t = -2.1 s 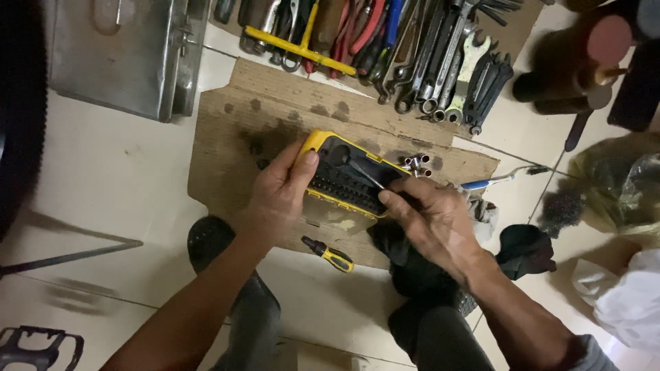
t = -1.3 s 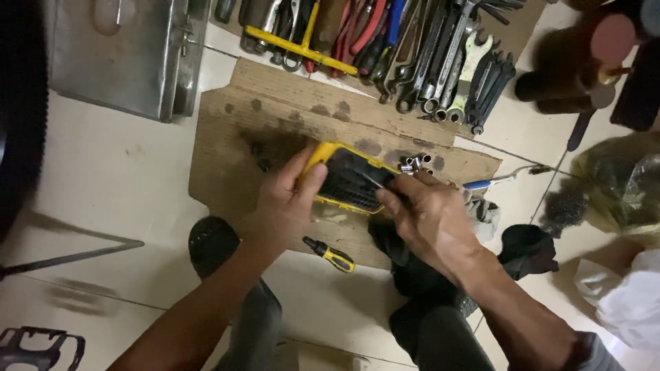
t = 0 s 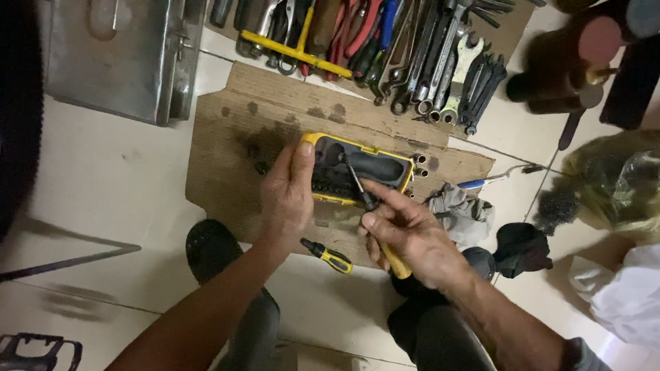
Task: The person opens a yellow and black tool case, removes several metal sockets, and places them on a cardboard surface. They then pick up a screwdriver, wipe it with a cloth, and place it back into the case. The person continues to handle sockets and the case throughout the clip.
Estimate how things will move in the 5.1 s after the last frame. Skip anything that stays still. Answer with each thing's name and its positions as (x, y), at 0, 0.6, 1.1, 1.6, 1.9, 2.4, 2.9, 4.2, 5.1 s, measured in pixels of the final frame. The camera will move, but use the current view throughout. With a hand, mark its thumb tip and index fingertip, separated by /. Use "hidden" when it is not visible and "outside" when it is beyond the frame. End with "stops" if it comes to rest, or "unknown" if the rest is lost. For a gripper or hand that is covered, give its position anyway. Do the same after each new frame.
yellow and black tool case with clear lid: (357, 172) (359, 162) (360, 165) (362, 181) (343, 175) (338, 161) (325, 157) (363, 201) (360, 204)
long screwdriver with yellow handle: (377, 225) (376, 199) (387, 192) (396, 204) (410, 216) (416, 223) (413, 261) (440, 219) (438, 227)
black cloth: (408, 280) (408, 280) (408, 280) (408, 280) (408, 280) (408, 280) (393, 248) (409, 189) (412, 193)
left hand: (310, 148)/(317, 146) (305, 124)/(313, 131) (302, 138)/(315, 140) (323, 149)/(330, 157) (290, 137)/(292, 172) (281, 128)/(292, 158) (286, 132)/(299, 167) (347, 186)/(339, 177) (345, 190)/(339, 179)
right hand: (364, 220)/(362, 182) (367, 208)/(364, 170) (377, 199)/(370, 170) (389, 217)/(382, 187) (395, 229)/(380, 199) (404, 236)/(388, 200) (400, 268)/(408, 246) (414, 215)/(411, 212) (424, 223)/(426, 226)

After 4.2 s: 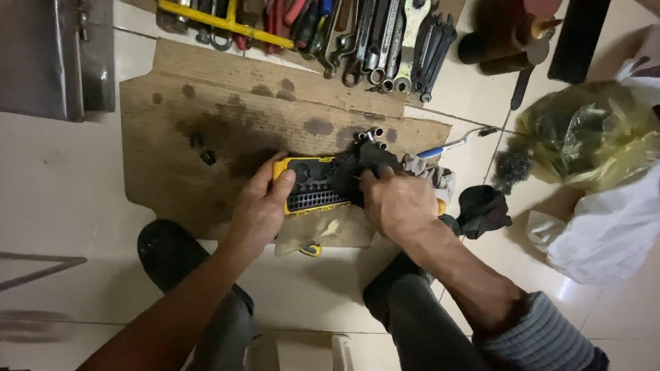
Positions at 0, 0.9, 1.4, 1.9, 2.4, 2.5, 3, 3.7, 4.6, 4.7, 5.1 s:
yellow and black tool case with clear lid: (318, 184) (315, 188) (316, 189) (319, 191) (314, 191) (306, 189) (265, 144) (295, 165) (331, 125) stops
long screwdriver with yellow handle: (400, 194) (398, 202) (383, 204) (378, 206) (383, 206) (393, 199) (402, 215) hidden (398, 216) stops
black cloth: (361, 168) (364, 171) (365, 168) (367, 168) (360, 167) (360, 167) (361, 181) (342, 214) stops
left hand: (298, 171)/(291, 162) (296, 176)/(292, 164) (295, 176)/(289, 163) (300, 178)/(294, 165) (290, 176)/(286, 166) (279, 174)/(276, 164) (206, 135)/(212, 108) (230, 129)/(251, 104) (268, 116)/(275, 100) (265, 119)/(272, 102) (266, 122)/(274, 108)
right hand: (374, 193)/(372, 190) (384, 200)/(386, 203) (372, 203)/(366, 198) (361, 206)/(361, 205) (369, 207)/(371, 212) (378, 205)/(383, 211) (385, 216)/(393, 205) (340, 210)/(341, 178) (371, 134)/(358, 131) (376, 128)/(358, 133) (394, 119)/(356, 129)

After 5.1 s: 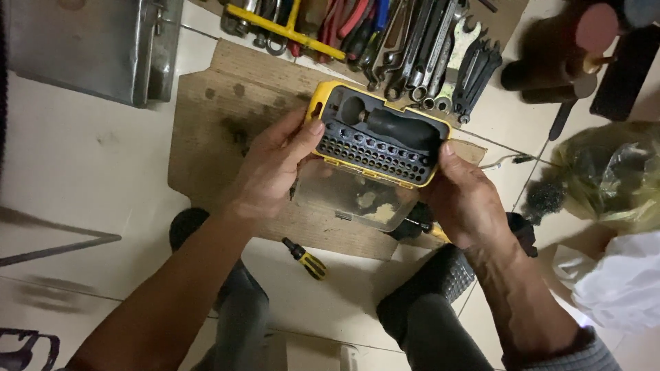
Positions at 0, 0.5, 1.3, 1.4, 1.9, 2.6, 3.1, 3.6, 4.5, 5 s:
yellow and black tool case with clear lid: (377, 136) (378, 138) (399, 117) (403, 123) (395, 133) (394, 129) (379, 134) (370, 142) (367, 153) (366, 159)
left hand: (320, 126)/(326, 112) (329, 144)/(337, 121) (346, 197)/(343, 194) (343, 196)/(337, 190) (338, 197)/(333, 192) (337, 194)/(331, 191) (339, 170)/(336, 162) (325, 160)/(326, 162) (320, 131)/(318, 123) (315, 129)/(321, 133)
right hand: (447, 136)/(404, 141) (427, 155)/(406, 141) (438, 149)/(428, 135) (438, 151)/(428, 140) (429, 168)/(428, 147) (427, 165)/(421, 158) (410, 175)/(404, 163) (400, 182)/(417, 147) (406, 178)/(407, 147) (408, 174)/(403, 150)

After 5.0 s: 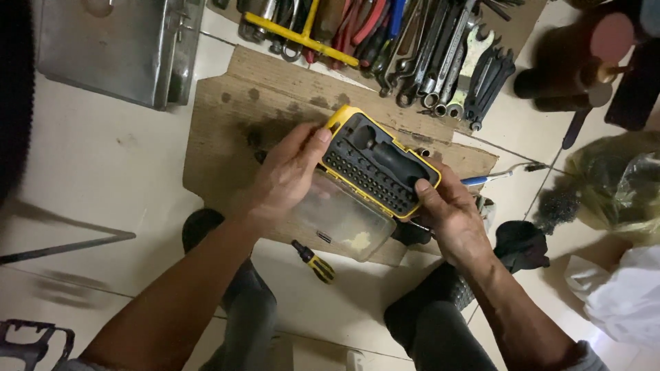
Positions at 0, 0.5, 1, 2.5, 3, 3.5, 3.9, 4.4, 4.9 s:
yellow and black tool case with clear lid: (377, 165) (374, 169) (381, 167) (366, 144) (358, 138) (374, 142) (387, 148) stops
long screwdriver with yellow handle: (446, 236) (446, 236) (446, 236) (446, 236) (453, 237) (426, 230) (416, 228) (429, 231) (442, 236)
left hand: (329, 134)/(333, 138) (327, 131)/(332, 136) (342, 137)/(343, 148) (312, 130)/(327, 138) (309, 131)/(316, 132) (333, 141)/(338, 141) (343, 161)/(341, 152) (354, 165)/(349, 156) (349, 167)/(346, 158)
right hand: (419, 180)/(414, 156) (412, 181)/(406, 158) (413, 180)/(408, 157) (419, 239)/(421, 225) (434, 240)/(428, 219) (391, 199)/(381, 171) (376, 184)/(373, 153) (378, 184)/(374, 152) (380, 181)/(370, 157)

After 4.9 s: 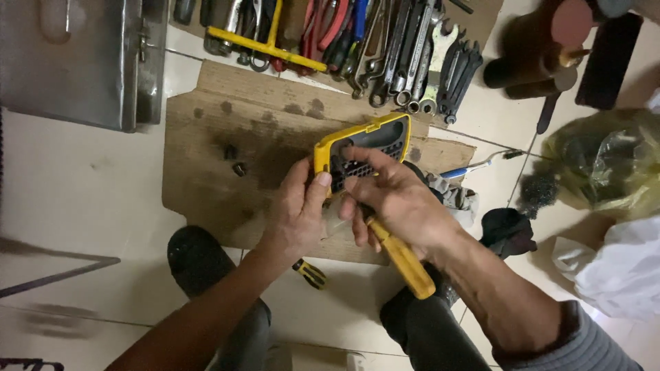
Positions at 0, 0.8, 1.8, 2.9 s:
yellow and black tool case with clear lid: (362, 151) (366, 156) (367, 157) (356, 174)
long screwdriver with yellow handle: (388, 237) (394, 226) (414, 221) (387, 279)
left hand: (323, 171)/(322, 162) (328, 175)/(325, 164) (335, 197)/(329, 171) (365, 181)/(356, 173)
right hand: (353, 183)/(343, 158) (371, 174)/(365, 164) (383, 180)/(364, 156) (347, 221)/(335, 204)

